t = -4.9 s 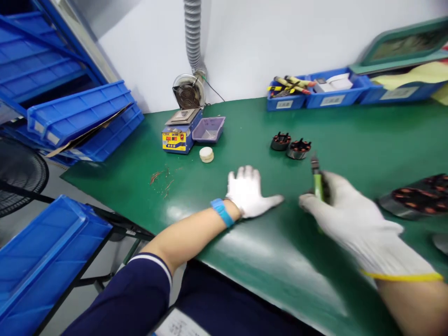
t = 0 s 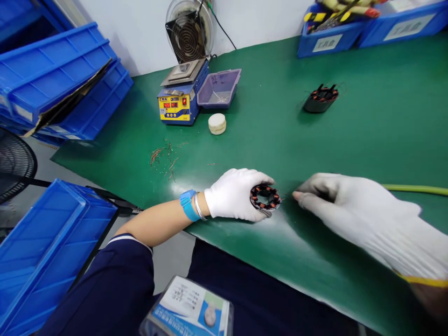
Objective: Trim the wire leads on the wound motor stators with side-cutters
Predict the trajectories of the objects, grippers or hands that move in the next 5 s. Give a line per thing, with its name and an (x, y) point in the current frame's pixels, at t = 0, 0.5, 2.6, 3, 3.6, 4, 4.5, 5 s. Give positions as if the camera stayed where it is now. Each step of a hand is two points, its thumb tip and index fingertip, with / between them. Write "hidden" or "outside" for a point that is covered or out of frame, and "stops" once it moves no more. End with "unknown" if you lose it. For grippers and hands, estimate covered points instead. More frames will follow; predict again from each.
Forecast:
black copper-wound motor stator: (265, 197) (262, 196) (267, 198) (268, 200) (269, 198) (267, 200) (279, 208) (276, 196)
left hand: (266, 212)/(275, 185) (267, 213)/(265, 190) (271, 210)/(274, 201) (267, 211)/(269, 205) (281, 219)/(278, 198) (268, 171)/(271, 166) (278, 246)/(256, 214) (277, 232)/(284, 200)

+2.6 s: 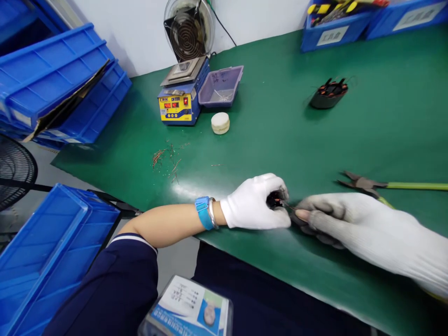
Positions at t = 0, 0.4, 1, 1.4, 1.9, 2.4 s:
black copper-wound motor stator: (277, 200) (278, 202) (280, 201) (278, 202) (295, 213) (292, 199)
left hand: (282, 213)/(285, 203) (278, 213)/(280, 207) (295, 223)/(290, 201) (283, 174)/(281, 166) (296, 254)/(269, 218) (296, 240)/(299, 203)

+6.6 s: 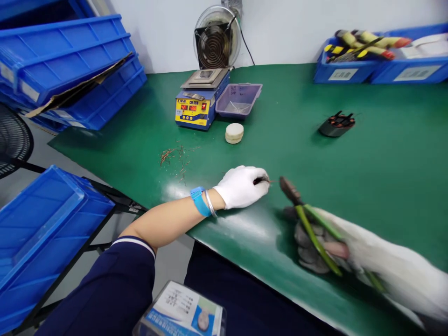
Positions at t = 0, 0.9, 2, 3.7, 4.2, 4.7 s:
green-handled side-cutters: (308, 217) hidden (300, 215) hidden outside outside
black copper-wound motor stator: (260, 181) (261, 182) (250, 190) hidden hidden hidden
black copper-wound motor stator: (337, 125) (337, 125) (337, 125) (337, 125) (351, 125) (285, 208)
left hand: (267, 184)/(267, 188) (268, 185)/(268, 189) (248, 203)/(235, 183) (340, 193)/(301, 156) (387, 141)/(341, 134) (312, 239)/(298, 179)

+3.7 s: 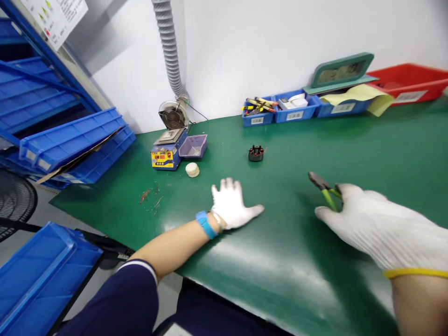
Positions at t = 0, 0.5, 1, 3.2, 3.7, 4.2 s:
black copper-wound motor stator: (256, 153) (262, 156) (229, 223) (234, 220) (242, 232) (240, 231)
left hand: (266, 204)/(241, 181) (280, 164)/(261, 162) (246, 245)/(232, 199) (239, 234)/(245, 213) (242, 233)/(244, 234) (243, 233)/(244, 234)

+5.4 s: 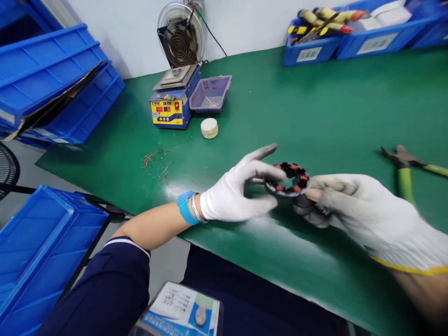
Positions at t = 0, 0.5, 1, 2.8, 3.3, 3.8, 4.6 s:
green-handled side-cutters: (410, 170) (410, 170) (410, 170) (316, 191) (276, 200) (280, 204) (283, 200)
black copper-wound motor stator: (287, 179) (281, 195) (273, 203) (250, 172) (254, 176) (236, 182) outside
left hand: (279, 207)/(278, 189) (284, 195)/(286, 188) (284, 220)/(284, 196) (255, 175)/(256, 178) (258, 176)/(260, 178) (243, 144)/(241, 149) (243, 141)/(234, 142)

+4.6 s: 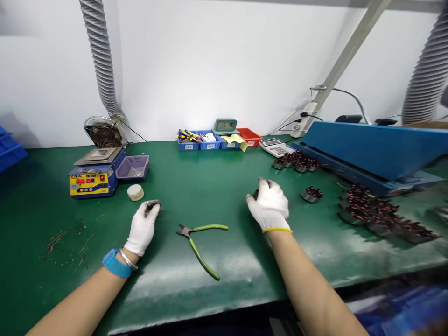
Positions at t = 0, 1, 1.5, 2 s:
green-handled side-cutters: (195, 238) (228, 226) (244, 221) (244, 221)
black copper-wound motor stator: (258, 194) (288, 187) (304, 183) hidden
left hand: (160, 203)/(157, 203) (207, 234)/(189, 211) (150, 235)/(137, 216) (183, 242)/(176, 223)

